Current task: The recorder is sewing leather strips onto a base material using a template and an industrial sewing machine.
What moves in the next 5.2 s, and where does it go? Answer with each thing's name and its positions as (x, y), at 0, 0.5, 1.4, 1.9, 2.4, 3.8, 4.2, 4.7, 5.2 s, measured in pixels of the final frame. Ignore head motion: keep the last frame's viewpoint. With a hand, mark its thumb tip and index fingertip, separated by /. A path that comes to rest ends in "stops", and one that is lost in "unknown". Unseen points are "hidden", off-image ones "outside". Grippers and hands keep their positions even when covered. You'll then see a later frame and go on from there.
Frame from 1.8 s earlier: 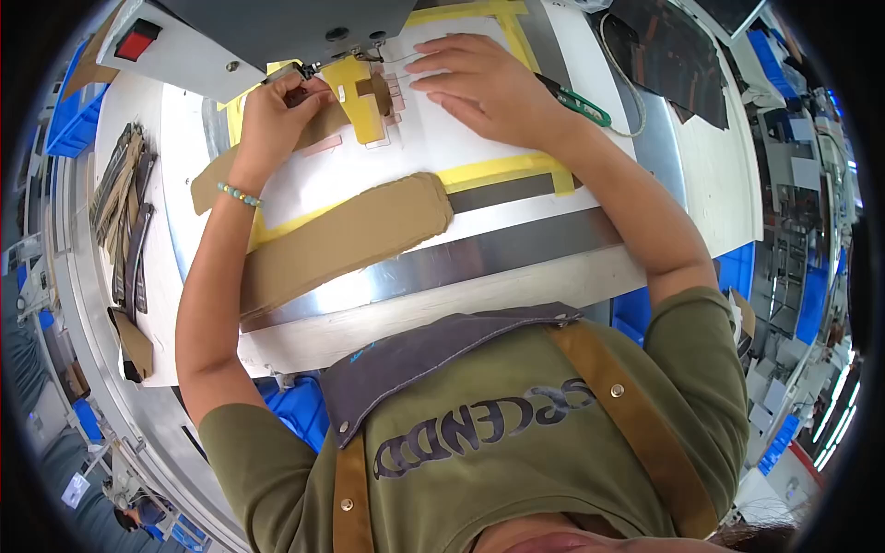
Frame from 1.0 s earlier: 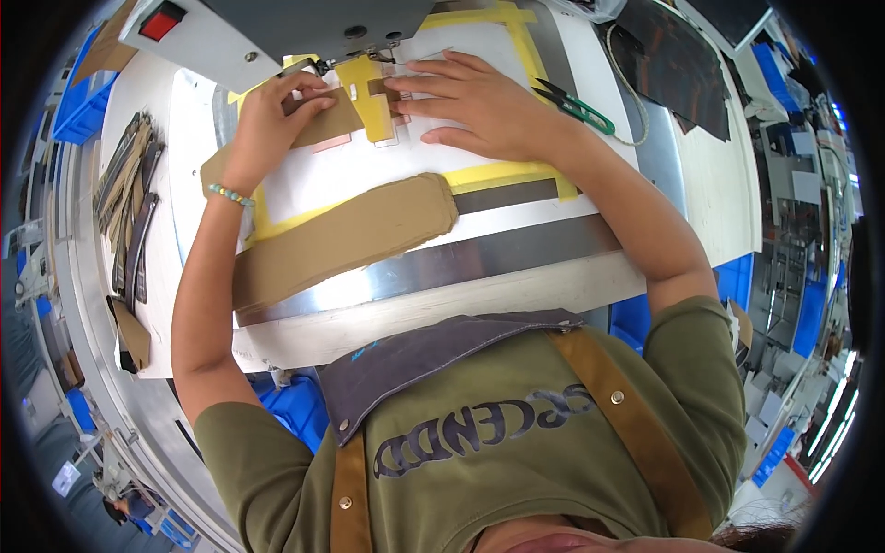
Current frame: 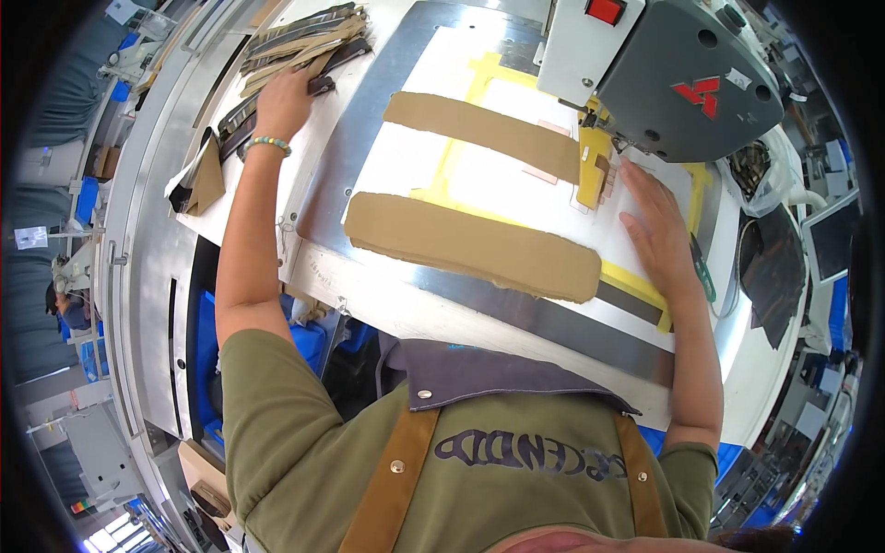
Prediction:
long plaid leather strip: (257, 122) (399, 93) (538, 281) (548, 277) (539, 194) (561, 150) (523, 132) (575, 153) (549, 131)
left hand: (310, 95)/(310, 80) (392, 104)/(392, 88) (543, 265)/(543, 251) (557, 264)/(557, 254) (501, 165)/(486, 166) (513, 124)/(503, 119) (492, 104)/(487, 98) (521, 138)/(546, 124) (527, 199)/(560, 159)
right hand: (624, 215)/(624, 170) (630, 218)/(625, 178) (605, 314)/(608, 285) (544, 279)/(543, 228) (626, 217)/(632, 222) (612, 215)/(609, 186) (606, 222)/(600, 190) stops

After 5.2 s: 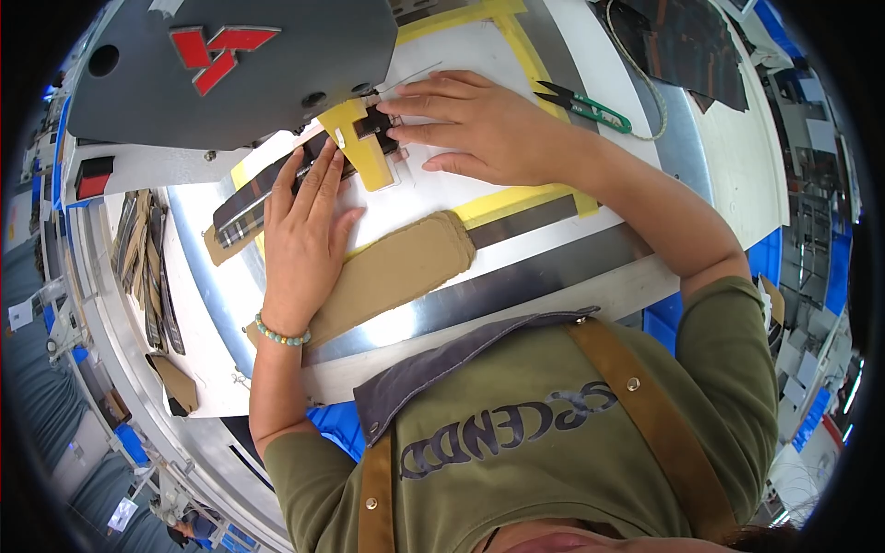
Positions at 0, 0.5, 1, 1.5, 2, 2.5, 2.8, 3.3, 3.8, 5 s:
right hand: (428, 168)/(397, 137) (428, 167)/(398, 136) (432, 177)/(401, 143) (431, 176)/(400, 146) (427, 176)/(399, 123) (428, 180)/(394, 123) (427, 176)/(394, 123) (430, 158)/(403, 123) (431, 170)/(396, 134) outside

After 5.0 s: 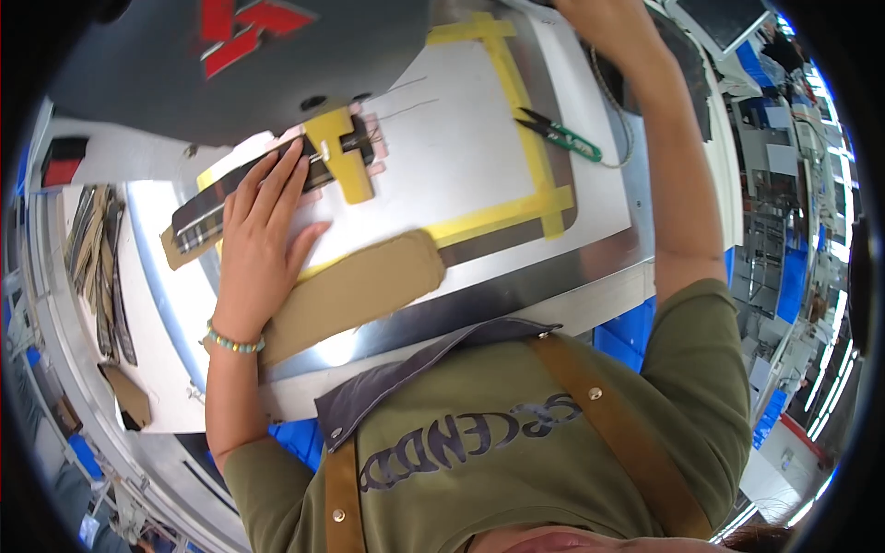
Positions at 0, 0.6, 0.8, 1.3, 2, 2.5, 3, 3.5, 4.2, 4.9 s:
long plaid leather strip: (243, 180) (244, 176) (254, 181) (254, 181) (242, 186) (240, 183) (242, 179) (236, 182) (214, 182) (218, 184)
small plaid loop tab: hidden hidden hidden (377, 217) (342, 148) (350, 136) (357, 136) (358, 133) (364, 107) (361, 108)
left hand: (311, 226)/(302, 159) (314, 221)/(307, 156) (315, 231)/(306, 165) (356, 232)/(357, 224) (325, 206)/(332, 161) (344, 214)/(344, 149) (338, 206)/(345, 144) (348, 208)/(348, 145) (337, 172)/(338, 120) (335, 171)/(340, 120)
right hand: outside outside (522, 26)/(513, 12) (406, 209)/(388, 189) (386, 159)/(377, 154) (386, 157)/(374, 151) (404, 160)/(378, 140) (405, 161)/(377, 141) (400, 115)/(388, 78) (400, 110)/(388, 72)

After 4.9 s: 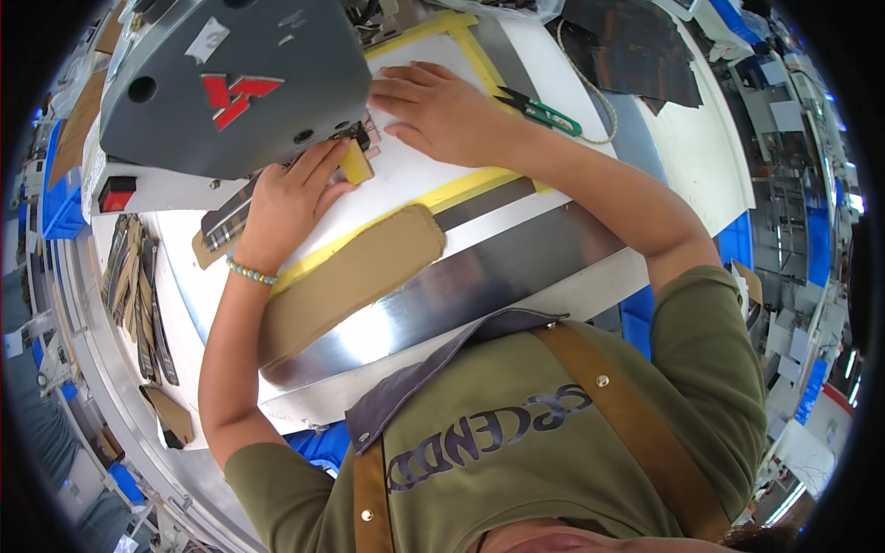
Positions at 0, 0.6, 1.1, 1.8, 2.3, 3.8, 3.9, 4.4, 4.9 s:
long plaid leather strip: (241, 213) (250, 216) (248, 219) (254, 219) (252, 215) (259, 212) (258, 211) (242, 225) (242, 214)
small plaid loop tab: (358, 134) (351, 148) (357, 146) (360, 151) (359, 142) hidden hidden (354, 152) (347, 141)
black leather strip with red stripes: hidden (608, 59) (611, 58) (464, 104) (454, 125) (483, 88) (482, 89) (481, 90) (476, 83)
left hand: (344, 192)/(342, 147) (343, 211)/(340, 162) (337, 201)/(343, 158) (350, 187)/(343, 165) (364, 197)/(363, 161) (358, 189)/(365, 159) (351, 184)/(359, 158) (323, 185)/(336, 156) (322, 190)/(337, 154)
right hand: (393, 131)/(376, 98) (596, 29)/(588, 20) (623, 59)/(622, 48) (451, 89)/(449, 76) (390, 117)/(401, 110) (418, 151)/(387, 157) (417, 151)/(384, 158) stops

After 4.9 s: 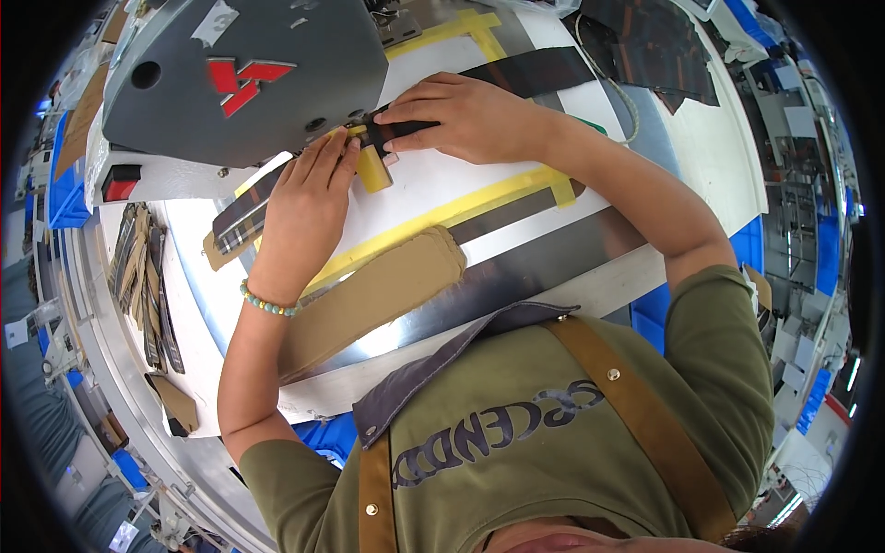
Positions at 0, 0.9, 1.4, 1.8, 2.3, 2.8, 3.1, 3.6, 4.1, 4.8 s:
long plaid leather strip: (252, 205) (238, 202) (243, 206) (265, 214) (268, 207) (274, 202) (274, 203) (270, 205) (260, 211) (256, 210)
small plaid loop tab: (361, 131) hidden hidden (364, 148) (369, 146) (376, 143) (376, 143) (378, 142) (372, 146) (371, 142)
black leather strip with red stripes: (494, 76) (498, 51) (484, 69) (512, 89) (498, 88) (495, 87) (492, 88) stops
left hand: (334, 182)/(351, 145) (315, 156)/(318, 138) (331, 138)/(326, 140) (358, 164)/(355, 161) (358, 142)/(354, 160) (377, 192)/(374, 149) (384, 191)/(381, 143) (376, 170)/(374, 124) (351, 187)/(348, 141) (355, 188)/(352, 142)
right hand: (432, 144)/(392, 151) (422, 88)/(391, 85) (421, 140)/(390, 143) (440, 119)/(404, 104) (440, 156)/(397, 165) (440, 156)/(400, 162) (440, 151)/(399, 149) (433, 154)/(398, 146) stops

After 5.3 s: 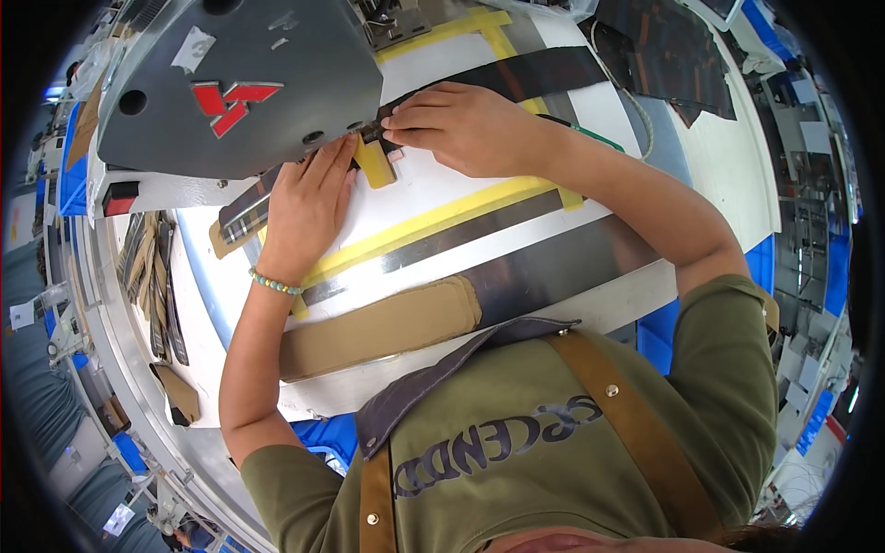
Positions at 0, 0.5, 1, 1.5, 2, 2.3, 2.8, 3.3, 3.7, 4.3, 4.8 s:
long plaid leather strip: (253, 203) (243, 204) (247, 198) (251, 207) (250, 209) (249, 210) (247, 210) (246, 211) (244, 214) (291, 186) (291, 186)
black leather strip with red stripes: (495, 77) (500, 56) (496, 63) (494, 80) (484, 81) (485, 80) (484, 77) (481, 77) (479, 81) (476, 85) (484, 82)
left hand: (345, 175)/(351, 138) (324, 159)/(329, 135) (329, 160)/(339, 131) (331, 177)/(348, 138) (335, 175)/(349, 137) (338, 175)/(349, 138) (341, 176)/(352, 140) (341, 178)/(348, 143) (340, 183)/(343, 151) (542, 507)/(633, 473) outside
right hand: (432, 145)/(395, 137) (425, 112)/(389, 99) (428, 127)/(397, 118) (423, 142)/(392, 125) (428, 140)/(395, 128) (432, 134)/(399, 126) (425, 133)/(394, 127) (426, 135)/(397, 127) (423, 139)/(396, 130) (438, 129)/(396, 127) (437, 135)/(399, 131)

